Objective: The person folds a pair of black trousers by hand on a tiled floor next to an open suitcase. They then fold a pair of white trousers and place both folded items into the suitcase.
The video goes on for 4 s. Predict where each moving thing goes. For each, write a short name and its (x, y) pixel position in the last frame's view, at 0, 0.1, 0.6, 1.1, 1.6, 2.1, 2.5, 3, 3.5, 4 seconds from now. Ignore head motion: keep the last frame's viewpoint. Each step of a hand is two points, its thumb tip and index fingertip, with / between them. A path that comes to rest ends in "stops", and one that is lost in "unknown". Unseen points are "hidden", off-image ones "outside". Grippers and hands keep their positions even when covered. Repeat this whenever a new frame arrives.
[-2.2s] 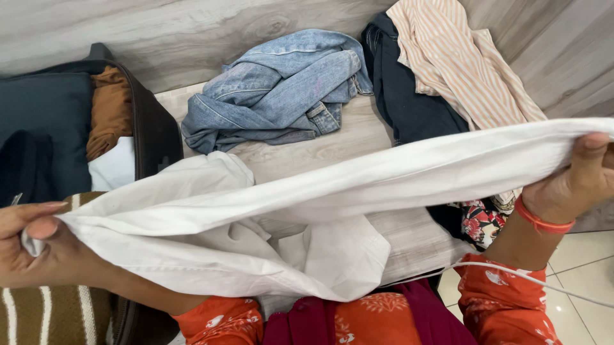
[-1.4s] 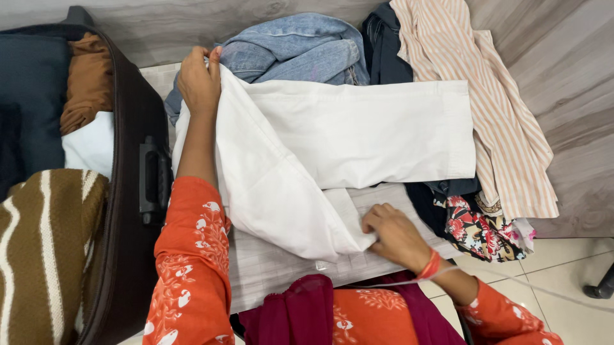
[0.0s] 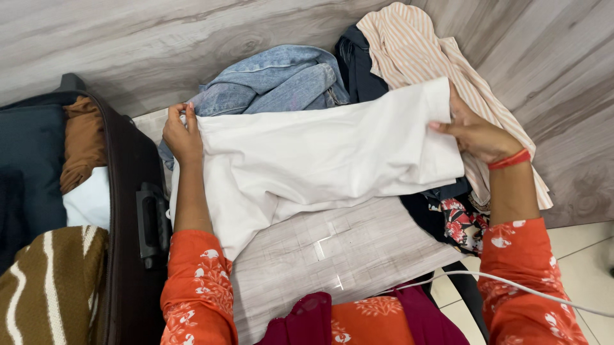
white drawstring trousers: (302, 158) (302, 160) (301, 167) (314, 155) (375, 145) (369, 153) (341, 165) (360, 161) (360, 149) (347, 153)
left hand: (190, 103)/(185, 109) (191, 104)/(186, 110) (205, 119)/(186, 107) (242, 235)/(195, 210) (262, 246)/(253, 241) (295, 220)/(274, 209) (128, 248)/(118, 248) (201, 239)/(186, 216) (154, 253)/(139, 237) (203, 254)/(145, 235)
right hand: (430, 128)/(443, 76) (432, 156)/(442, 91) (422, 125)/(436, 119) (443, 101)/(450, 59) (479, 107)/(487, 77) (365, 138)/(371, 109) (366, 132)/(369, 104) (355, 132)/(361, 105) (282, 149)/(275, 121) (254, 144)/(262, 133)

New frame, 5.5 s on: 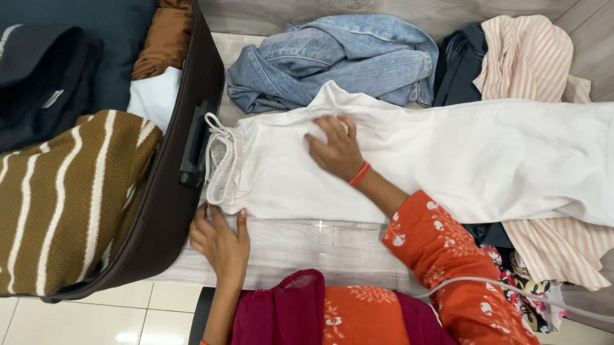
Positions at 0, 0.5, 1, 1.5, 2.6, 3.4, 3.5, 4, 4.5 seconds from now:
white drawstring trousers: (413, 161) (416, 162) (414, 164) (414, 160) (411, 169) (411, 160) (399, 161) (403, 165) (409, 163)
left hand: (245, 210)/(217, 203) (262, 177)/(261, 167) (223, 198)/(221, 189) (258, 187)/(265, 166) (225, 209)/(193, 189) (299, 170)/(280, 138) (302, 173)/(284, 139) (303, 180)/(297, 147) (298, 173)/(292, 146)
right hand: (313, 142)/(311, 134) (325, 153)/(316, 135) (304, 205)/(298, 176) (324, 160)/(309, 166) (296, 211)/(284, 178) (361, 154)/(361, 138) (400, 142)/(409, 126) (570, 202)/outside outside

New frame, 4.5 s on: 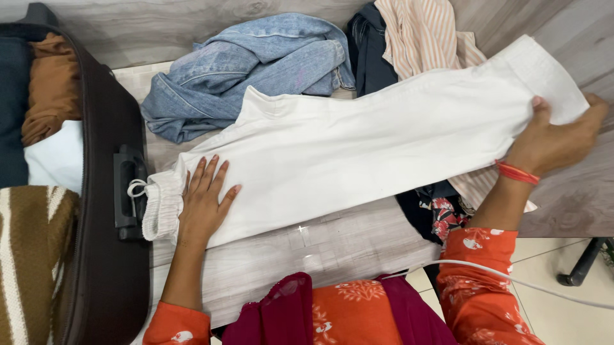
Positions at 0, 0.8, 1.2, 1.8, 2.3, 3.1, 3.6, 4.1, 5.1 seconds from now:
white drawstring trousers: (345, 149) (290, 164) (281, 167) (271, 175) (307, 151) (286, 164) (277, 170) (316, 175) (265, 189)
left hand: (240, 189)/(226, 163) (263, 205)/(251, 172) (260, 204)/(249, 173) (210, 241)/(162, 243) (312, 192)/(312, 168) (198, 217)/(167, 187) (253, 130)/(240, 104) (279, 179)/(283, 160) (204, 255)/(160, 259)
right hand: (526, 108)/(565, 101) (290, 195)/(290, 188) (265, 219)/(260, 198) (271, 186)/(273, 150) (368, 114)/(329, 109) (273, 205)/(260, 175) (273, 192)/(270, 157) (407, 123)/(392, 110) (247, 200)/(251, 159)

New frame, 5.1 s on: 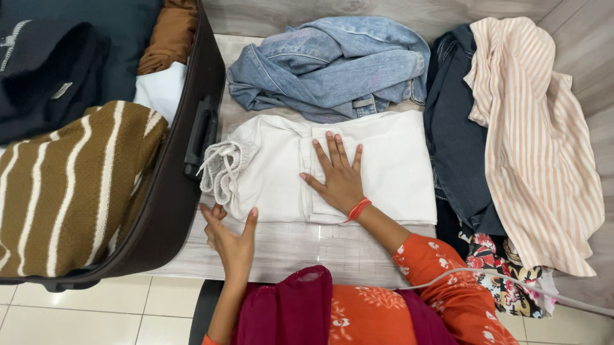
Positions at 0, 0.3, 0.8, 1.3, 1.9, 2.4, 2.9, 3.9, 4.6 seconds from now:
white drawstring trousers: (321, 171) (337, 166) (370, 169) (376, 170) (371, 174) (320, 197) (92, 167) outside outside
left hand: (254, 211)/(216, 203) (307, 175)/(291, 156) (366, 196)/(358, 176) (340, 161)/(324, 159) (345, 167)/(335, 156) (268, 183)/(265, 179) outside outside (26, 129)/outside
right hand: (302, 176)/(315, 140) (318, 162)/(319, 137) (398, 161)/(421, 130) (414, 171)/(441, 146) (408, 175)/(438, 148) (361, 182)/(379, 152) (226, 191)/(256, 77) outside (42, 179)/(6, 131)

